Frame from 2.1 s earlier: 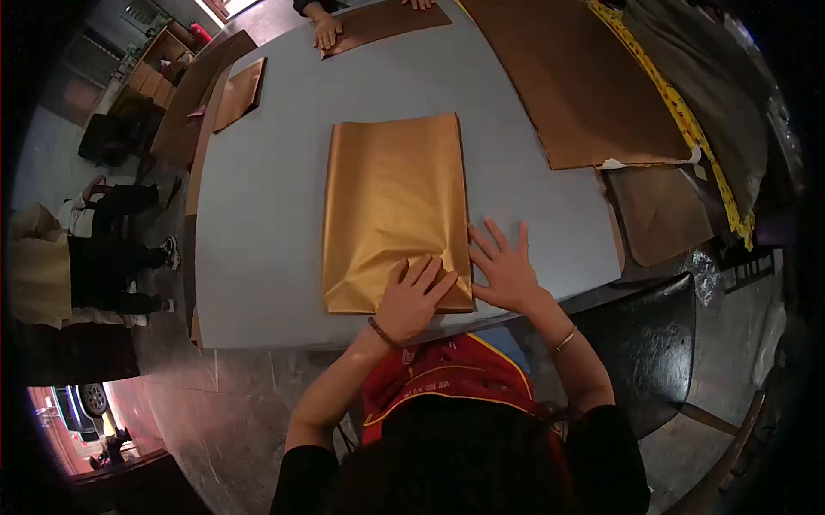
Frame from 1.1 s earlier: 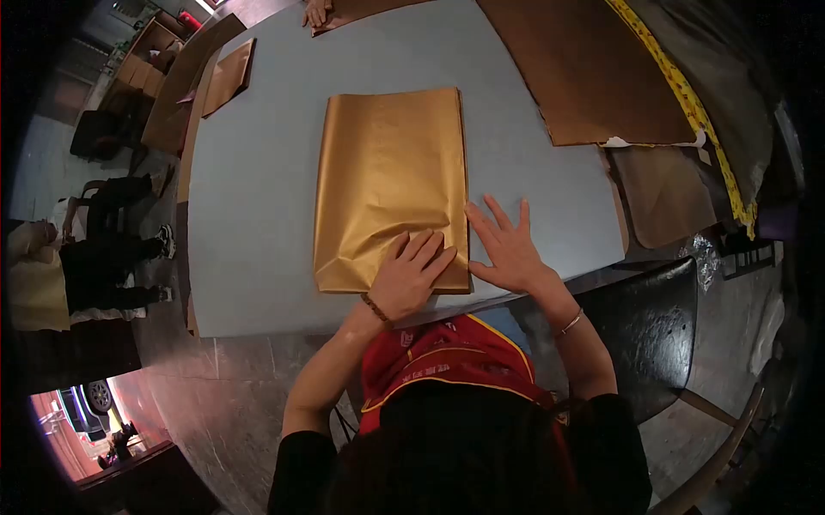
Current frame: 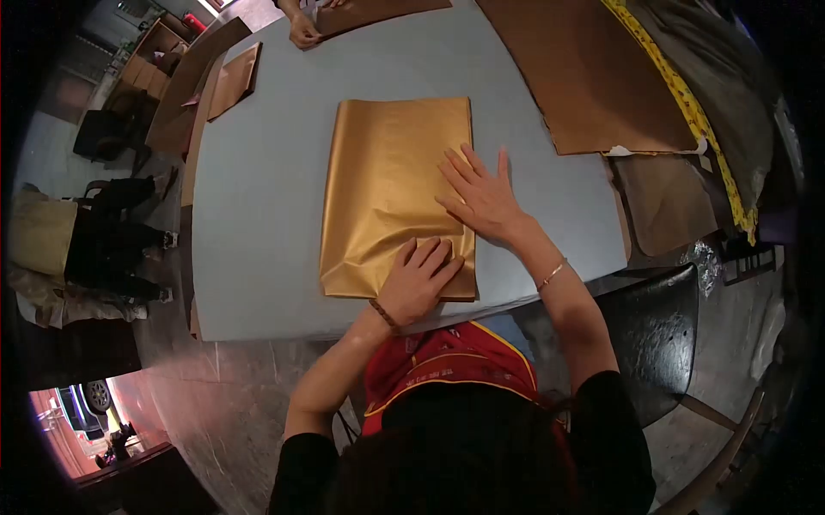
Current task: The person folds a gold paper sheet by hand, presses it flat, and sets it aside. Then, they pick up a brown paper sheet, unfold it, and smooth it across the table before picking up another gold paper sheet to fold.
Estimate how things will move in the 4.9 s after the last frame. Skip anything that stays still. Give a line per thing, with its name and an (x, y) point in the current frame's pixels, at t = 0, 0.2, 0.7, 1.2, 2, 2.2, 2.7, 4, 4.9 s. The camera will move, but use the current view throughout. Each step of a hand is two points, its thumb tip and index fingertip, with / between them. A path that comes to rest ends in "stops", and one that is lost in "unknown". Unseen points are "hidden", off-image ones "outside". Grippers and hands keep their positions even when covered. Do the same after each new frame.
folded gold paper sheet: (401, 196) (401, 196) (389, 200) (385, 202) (392, 201) (390, 200) (383, 201) (398, 193) (397, 192)
left hand: (435, 284)/(459, 258) (434, 284)/(458, 255) (351, 280)/(352, 252) (320, 294)/(314, 289) (382, 260)/(345, 230) (380, 258)/(341, 230) (379, 257)/(337, 229) (371, 250)/(340, 222) (367, 241)/(337, 214)
right hand: (444, 199)/(444, 164) (432, 191)/(434, 158) (432, 192)/(432, 157) (430, 191)/(431, 156) (431, 194)/(432, 159) (432, 193)/(429, 158) (422, 218)/(419, 178) (416, 297)/(413, 263) (391, 287)/(380, 252)

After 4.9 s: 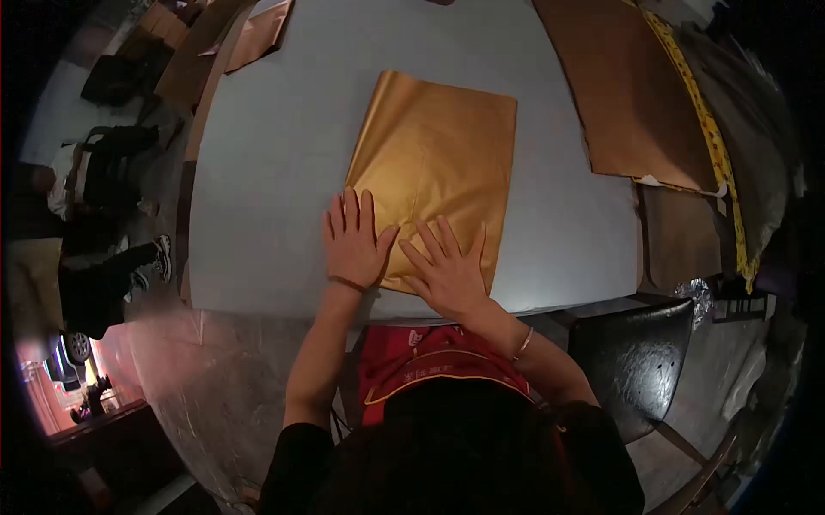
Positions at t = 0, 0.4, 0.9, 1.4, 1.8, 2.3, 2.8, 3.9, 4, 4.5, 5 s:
folded gold paper sheet: (431, 180) (428, 177) (422, 178) (423, 176) (414, 181) (418, 184) (411, 192) (424, 187) (425, 187) (421, 186) (410, 175)
left hand: (389, 226)/(360, 193) (377, 192)/(353, 159) (371, 119)/(376, 99) (373, 90)/(378, 76) (402, 188)/(410, 149) unknown
right hand: (409, 279)/(404, 241) (408, 277)/(404, 243) (410, 279)/(404, 244) (409, 280)/(404, 244) (409, 278)/(403, 242) (408, 277)/(400, 243) (408, 275)/(401, 243) (407, 276)/(403, 241) (408, 275)/(404, 239) (364, 238)/(356, 205) (362, 214)/(346, 187)

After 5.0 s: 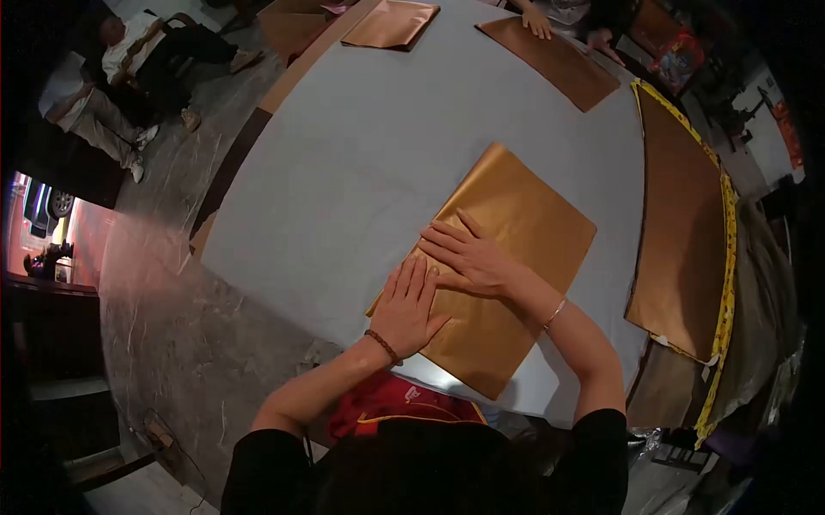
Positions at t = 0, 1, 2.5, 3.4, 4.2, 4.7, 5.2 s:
folded gold paper sheet: (492, 264) (494, 266) (484, 277) (496, 271) (479, 310) (496, 299) (499, 297)
left hand: (446, 315)/(431, 269) (447, 314)/(433, 269) (409, 291)/(421, 261) (406, 276)/(438, 275) (405, 309)/(433, 306) (423, 283)/(433, 288) (440, 265)/(435, 277)
right hand: (435, 280)/(426, 241) (433, 244)/(444, 196) (447, 222)/(442, 191) (448, 226)/(442, 193) (433, 272)/(423, 240) (442, 301)/(440, 279) (546, 352)/(536, 338)

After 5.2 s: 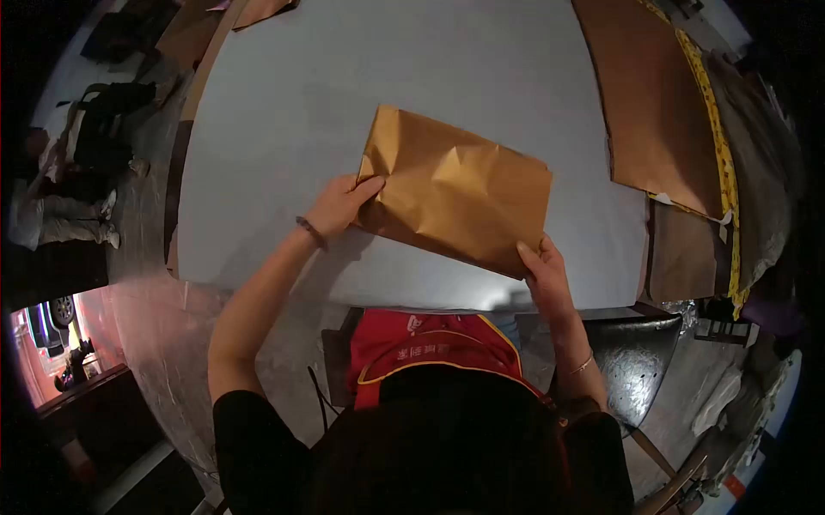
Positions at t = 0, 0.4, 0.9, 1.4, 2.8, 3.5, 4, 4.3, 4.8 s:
folded gold paper sheet: (454, 191) (451, 193) (446, 201) (443, 213) (422, 214) (418, 221) (412, 224) (411, 225) (423, 227)
left hand: (378, 180)/(381, 194) (348, 235)/(342, 174) (359, 221)/(357, 212) (351, 237)/(350, 206) (343, 257)/(342, 214) (352, 276)/(355, 270) (348, 276)/(352, 274) (339, 274)/(348, 266) (359, 192)/(348, 170)
right hand: (528, 236)/(514, 225) (527, 233)/(518, 220) (520, 233)/(513, 223) (513, 257)/(522, 218) (500, 245)/(510, 212) (491, 249)/(511, 211) stops

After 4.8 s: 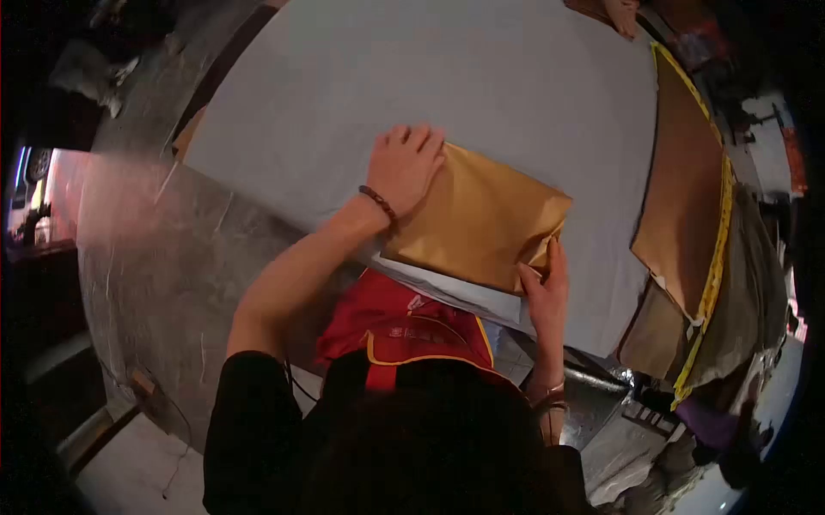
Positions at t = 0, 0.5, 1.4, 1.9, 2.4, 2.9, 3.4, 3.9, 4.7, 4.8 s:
folded gold paper sheet: (480, 219) (483, 226) (481, 229) (482, 231) (478, 232) (475, 230) (480, 236) (562, 172) (499, 231) (499, 229)
left hand: (438, 159)/(438, 134) (436, 150)/(425, 141) (416, 166)/(424, 156) (418, 170)/(425, 162) (418, 169)/(422, 164) (437, 159)/(420, 150) (440, 184)/(422, 180) (550, 193)/(540, 192) (448, 175)/(452, 164) (447, 172)/(449, 165)
right hand: (523, 266)/(552, 239) (526, 270)/(559, 240) (523, 265)/(553, 236) (536, 273)/(561, 254) (450, 237)/(476, 191) (450, 240)/(476, 192) (477, 238)/(499, 202) (513, 246)/(550, 199) (573, 249)/(582, 231) (571, 244)/(583, 227)

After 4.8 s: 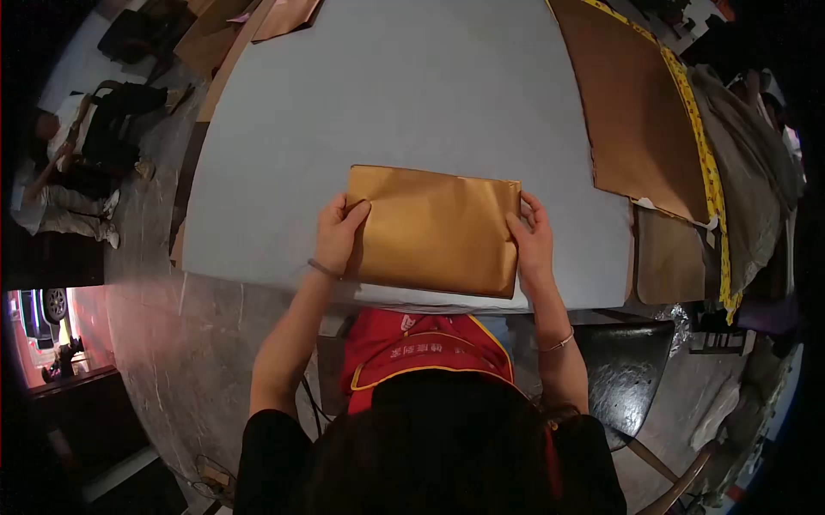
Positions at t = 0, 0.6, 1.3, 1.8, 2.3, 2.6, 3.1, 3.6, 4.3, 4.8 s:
folded gold paper sheet: (433, 230) (436, 231) (426, 251) (427, 252) (421, 259) (421, 261) (422, 268) (428, 274) stops
left hand: (366, 204)/(368, 197) (358, 209)/(355, 181) (482, 203)/(475, 196) (470, 197)/(462, 195) (468, 205)/(463, 199) (469, 204)/(460, 199) (474, 212)/(463, 209) (478, 219)/(468, 216) (477, 225)/(471, 222) (464, 241)/(459, 230)
right hand: (509, 214)/(520, 192) (515, 194)/(510, 194) (485, 214)/(480, 209) (503, 208)/(488, 190) (487, 219)/(476, 200) (491, 218)/(481, 196) (491, 223)/(482, 212) (493, 223)/(482, 218) (494, 225)/(484, 223) (497, 225)/(488, 221)

